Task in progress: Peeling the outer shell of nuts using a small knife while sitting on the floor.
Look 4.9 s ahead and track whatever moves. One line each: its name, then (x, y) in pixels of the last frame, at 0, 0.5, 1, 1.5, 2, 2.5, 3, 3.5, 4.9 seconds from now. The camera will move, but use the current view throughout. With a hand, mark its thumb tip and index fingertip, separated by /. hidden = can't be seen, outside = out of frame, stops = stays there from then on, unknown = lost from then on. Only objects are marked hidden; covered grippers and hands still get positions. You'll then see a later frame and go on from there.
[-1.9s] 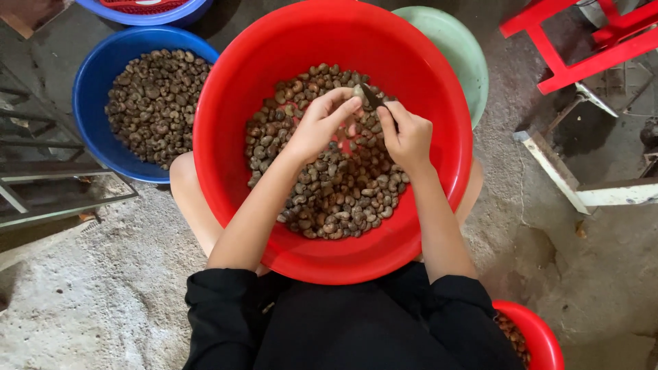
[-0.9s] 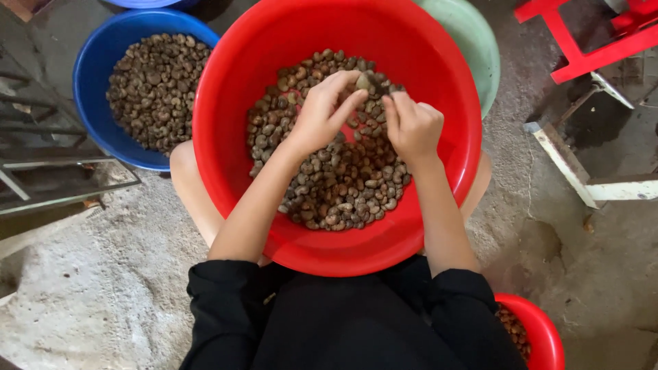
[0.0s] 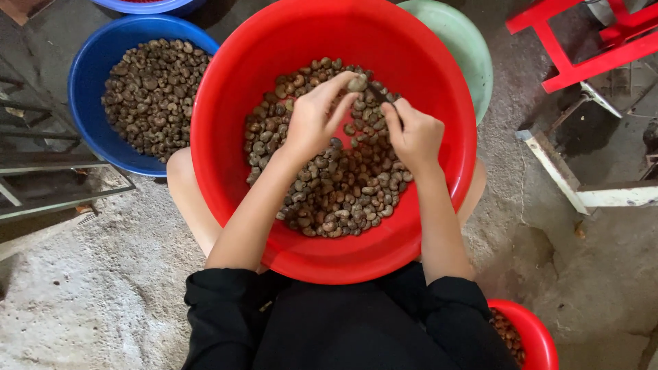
small dark-bladed knife: (385, 100) (397, 100) (387, 102) (386, 106) (445, 79) (495, 74) (381, 107) (375, 97) (379, 103)
pale greenish cashew nut: (357, 84) (371, 111) (359, 92) (364, 101) hidden hidden hidden hidden hidden
pale greenish cashew nut: hidden hidden hidden hidden hidden hidden (362, 107) (354, 88) (358, 98)
left hand: (354, 95)/(355, 74) (372, 118)/(374, 102) (360, 101)/(356, 102) (364, 107)/(361, 116) (382, 132)/(368, 121) (337, 160)/(337, 162) (362, 112)/(367, 105) (353, 93)/(360, 104) (356, 106)/(353, 105)
right hand: (383, 108)/(393, 121) (381, 102)/(384, 104) (390, 105)/(386, 117) (387, 108)/(392, 110) (423, 90)/(433, 78) (481, 62)/(481, 62) (358, 112)/(367, 106) (378, 101)/(383, 106) (378, 108)/(390, 115)

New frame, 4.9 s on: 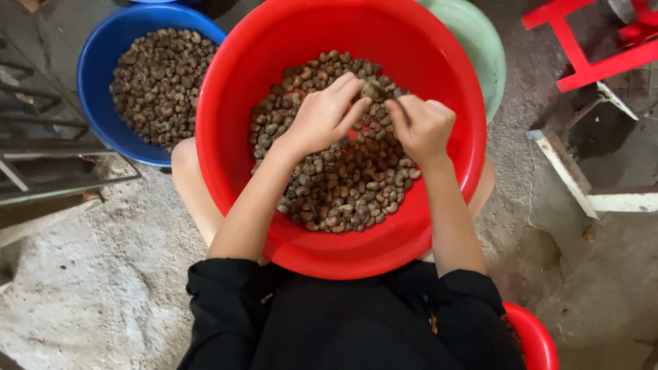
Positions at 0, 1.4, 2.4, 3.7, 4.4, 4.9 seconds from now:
small dark-bladed knife: (389, 97) (381, 95) (386, 93) (393, 96) (523, 75) (431, 68)
pale greenish cashew nut: (368, 90) (356, 73) (362, 77) (371, 95) hidden hidden
left hand: (366, 99)/(363, 98) (360, 83)/(356, 70) (362, 89)/(361, 69) (372, 104)/(360, 114) (323, 135)/(317, 138) (363, 109)/(353, 115)
right hand: (387, 101)/(400, 109) (386, 103)/(385, 100) (389, 100)/(390, 100) (393, 96)/(398, 103) (501, 57)/(537, 55) (431, 76)/(428, 80)

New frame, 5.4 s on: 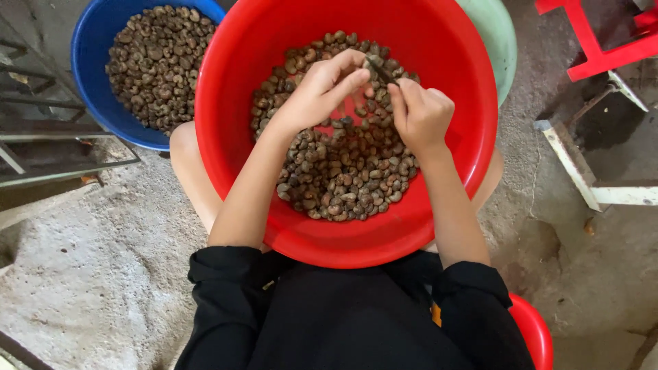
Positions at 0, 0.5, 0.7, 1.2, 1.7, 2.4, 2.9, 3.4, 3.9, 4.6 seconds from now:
small dark-bladed knife: (389, 80) (392, 84) (399, 85) (394, 87) (407, 79) (402, 73) (412, 75) (409, 79) (393, 87) (554, 64)
grey-brown cashew nut: (367, 68) (374, 73) (375, 73) (374, 69) (382, 81) (368, 53) (378, 75) (388, 85) (371, 77) hidden
left hand: (365, 73)/(369, 72) (365, 79)/(375, 82) (364, 77)/(375, 83) (367, 79)/(372, 75) (380, 95)/(375, 80) (364, 64)/(359, 44) (370, 86)/(370, 64) (385, 98)/(393, 83) (371, 86)/(357, 86) (386, 213)/(407, 202)
right hand: (395, 83)/(398, 83) (396, 85)/(403, 86) (400, 85)/(407, 87) (397, 88)/(405, 90) (386, 85)/(387, 82) (404, 76)/(408, 86) (408, 79)/(409, 86) (399, 85)/(397, 81) (397, 90)/(399, 93) (538, 44)/(567, 42)

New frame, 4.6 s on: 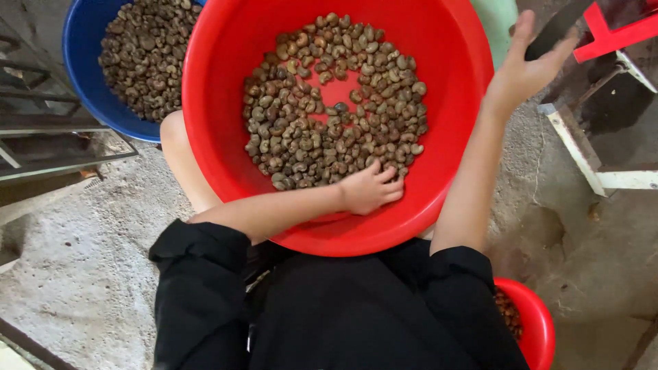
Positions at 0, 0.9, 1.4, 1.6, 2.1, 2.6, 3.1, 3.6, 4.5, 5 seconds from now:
small dark-bladed knife: (546, 39) (512, 35) (502, 33) (501, 33) (479, 34) (415, 48) (407, 55) (401, 69) (403, 61) (404, 65)
dark brown cashew nut: hidden hidden hidden hidden hidden (364, 56) (383, 70) (371, 54) (369, 57) (377, 72)
left hand: (380, 199)/(401, 188) (307, 200)/(286, 194) (320, 91)/(308, 93) (279, 138)/(268, 133) (333, 80)/(333, 77) (364, 64)/(366, 47) (374, 78)/(384, 76) (366, 63)/(371, 64) (365, 67)/(368, 61) (374, 78)/(377, 53)
right hand: (529, 17)/(560, 15) (497, 27)/(514, 18) (490, 28)/(498, 24) (487, 28)/(495, 21) (464, 31)/(474, 28) (404, 52)/(406, 51) (392, 64)/(391, 58) (397, 71)/(406, 78) (400, 64)/(415, 79) (384, 68)/(388, 80)

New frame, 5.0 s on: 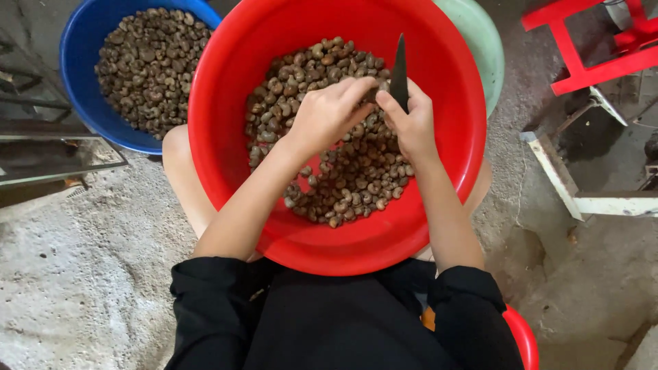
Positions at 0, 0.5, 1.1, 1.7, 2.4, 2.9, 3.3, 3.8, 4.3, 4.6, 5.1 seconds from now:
small dark-bladed knife: (399, 88) (390, 88) (390, 91) (398, 90) (402, 83) (404, 86) (513, 74) (423, 77) (406, 84) (402, 85) (385, 85)
dark brown cashew nut: (373, 95) (360, 70) (365, 74) (380, 99) (372, 81) (382, 98) hidden hidden hidden hidden hidden
olive-tan cashew nut: hidden hidden hidden hidden hidden hidden hidden hidden hidden (376, 83) (360, 69)
left hand: (371, 100)/(374, 77) (354, 82)/(352, 57) (356, 87)/(356, 64) (378, 113)/(384, 96) (368, 93)/(360, 102) (381, 115)/(372, 100) (342, 125)/(338, 125) (345, 122)/(343, 119) (345, 134)/(353, 127) (374, 89)/(375, 77) (361, 78)/(359, 56)
right hand: (380, 91)/(383, 102) (392, 92)/(397, 102) (394, 93)/(401, 106) (391, 97)/(383, 94) (405, 84)/(411, 96) (381, 101)/(388, 90) (495, 56)/(523, 52) (404, 77)/(415, 73) (393, 88)/(399, 85) (383, 92)/(389, 80) (393, 90)/(396, 96)

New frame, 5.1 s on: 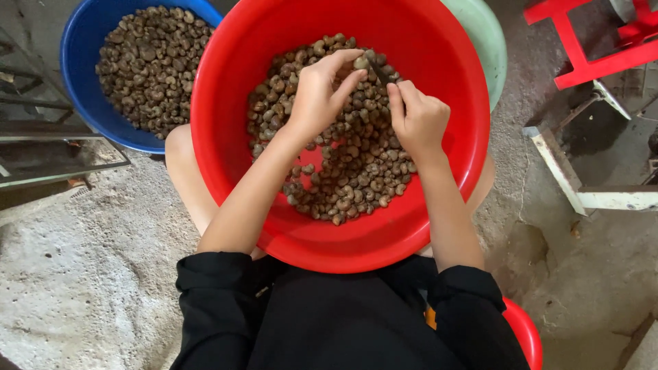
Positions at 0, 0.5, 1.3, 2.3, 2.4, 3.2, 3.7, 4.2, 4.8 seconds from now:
small dark-bladed knife: (388, 80) (389, 80) (416, 77) (396, 78) (405, 77) (395, 77) (404, 80) (403, 69) (465, 59)
olive-tan cashew nut: (362, 64) (364, 62) (392, 83) (372, 71) (371, 69) (376, 92) (376, 77) (375, 81) hidden
left hand: (363, 73)/(361, 51) (362, 71)/(359, 50) (379, 90)/(384, 80) (367, 83)/(369, 91) (368, 83)/(361, 82) (373, 100)/(375, 81) (376, 89)/(369, 69) (372, 91)/(365, 99) (357, 85)/(361, 69)
right hand: (395, 85)/(398, 92) (397, 84)/(400, 92) (403, 80)/(394, 75) (402, 83)/(406, 93) (409, 82)/(413, 94) (389, 88)/(384, 80) (405, 87)/(400, 91) (406, 76)/(405, 80) (439, 64)/(454, 52)

